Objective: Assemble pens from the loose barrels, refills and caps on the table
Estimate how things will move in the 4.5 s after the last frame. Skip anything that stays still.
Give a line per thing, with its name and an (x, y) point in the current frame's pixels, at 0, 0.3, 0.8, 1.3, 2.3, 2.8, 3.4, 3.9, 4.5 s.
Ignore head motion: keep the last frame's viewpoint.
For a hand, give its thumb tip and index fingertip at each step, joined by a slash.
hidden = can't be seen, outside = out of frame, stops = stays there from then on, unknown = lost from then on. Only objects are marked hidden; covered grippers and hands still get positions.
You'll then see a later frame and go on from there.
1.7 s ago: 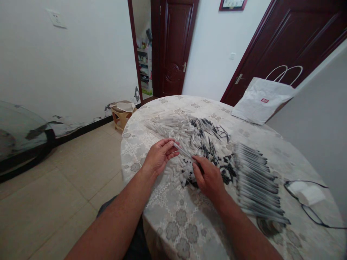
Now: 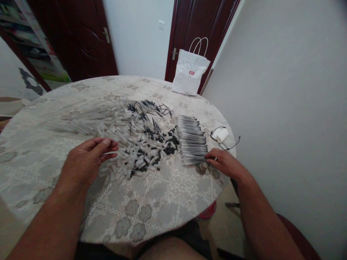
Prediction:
translucent pen barrel: hidden hidden hidden (90, 148) (87, 151) (65, 161) (83, 157) (92, 159) (105, 168)
thin black ink refill: hidden hidden hidden hidden (157, 135) (144, 141) (119, 153) (114, 157) (108, 169)
left hand: (113, 142)/(112, 143) (112, 142)/(112, 142) (88, 139)/(88, 139) (91, 155)/(94, 148) (89, 158)/(85, 156) (75, 155)/(70, 157) (80, 154)/(76, 156) (90, 156)/(85, 157) (102, 169)/(100, 166)
right hand: (208, 160)/(205, 159) (208, 157)/(204, 157) (204, 153)/(201, 152) (151, 157)/(150, 158) (160, 139)/(161, 139) (149, 141)/(149, 142) (139, 151)/(138, 152) (135, 159)/(130, 159) (123, 172)/(126, 170)

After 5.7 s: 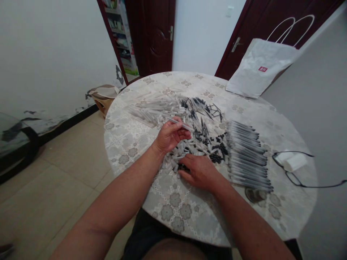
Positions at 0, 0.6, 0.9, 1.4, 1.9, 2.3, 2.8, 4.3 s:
translucent pen barrel: (179, 124) (176, 125) (181, 129) (183, 132) (184, 131) (186, 132) (185, 132) (189, 135)
thin black ink refill: (180, 125) (177, 126) (182, 130) (184, 132) (185, 132) (187, 133) (186, 132) (189, 135)
small black pen end plug: hidden (180, 166) (183, 160) (196, 141) (199, 140) (201, 139) (201, 139) (203, 141)
left hand: (182, 124)/(180, 124) (180, 125)/(177, 126) (183, 129)/(181, 130) (184, 131)/(182, 131) (187, 132)/(183, 131) (190, 133)/(185, 131) (190, 133)/(185, 131) (192, 136)/(189, 136)
right hand: (181, 171)/(180, 165) (183, 167)/(180, 166) (185, 163)/(184, 162) (200, 147)/(195, 144) (200, 143)/(200, 141) (203, 143)/(203, 140) (203, 143)/(202, 141) (206, 142)/(201, 150)

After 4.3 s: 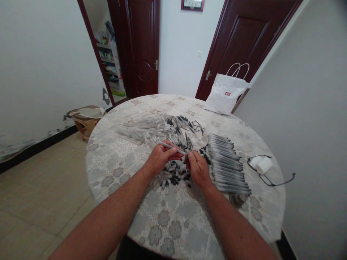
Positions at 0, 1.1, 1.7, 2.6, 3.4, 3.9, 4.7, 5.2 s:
left hand: (177, 149)/(175, 150) (177, 149)/(174, 150) (178, 150)/(175, 150) (152, 185)/(151, 170) (171, 176)/(169, 156) (166, 160)/(166, 154) (141, 154)/(142, 152) (150, 168)/(150, 162)

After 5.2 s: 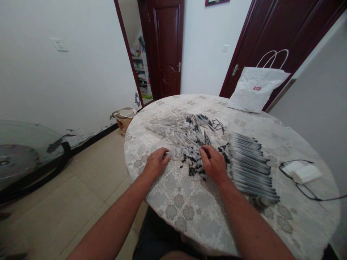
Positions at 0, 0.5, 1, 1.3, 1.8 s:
clear pen cap: (168, 154) (163, 146) (178, 135) (177, 136) (177, 138)
left hand: (169, 158)/(169, 153) (166, 152)/(166, 146) (177, 133)/(178, 133) (175, 136)/(177, 133) (178, 137)/(178, 134)

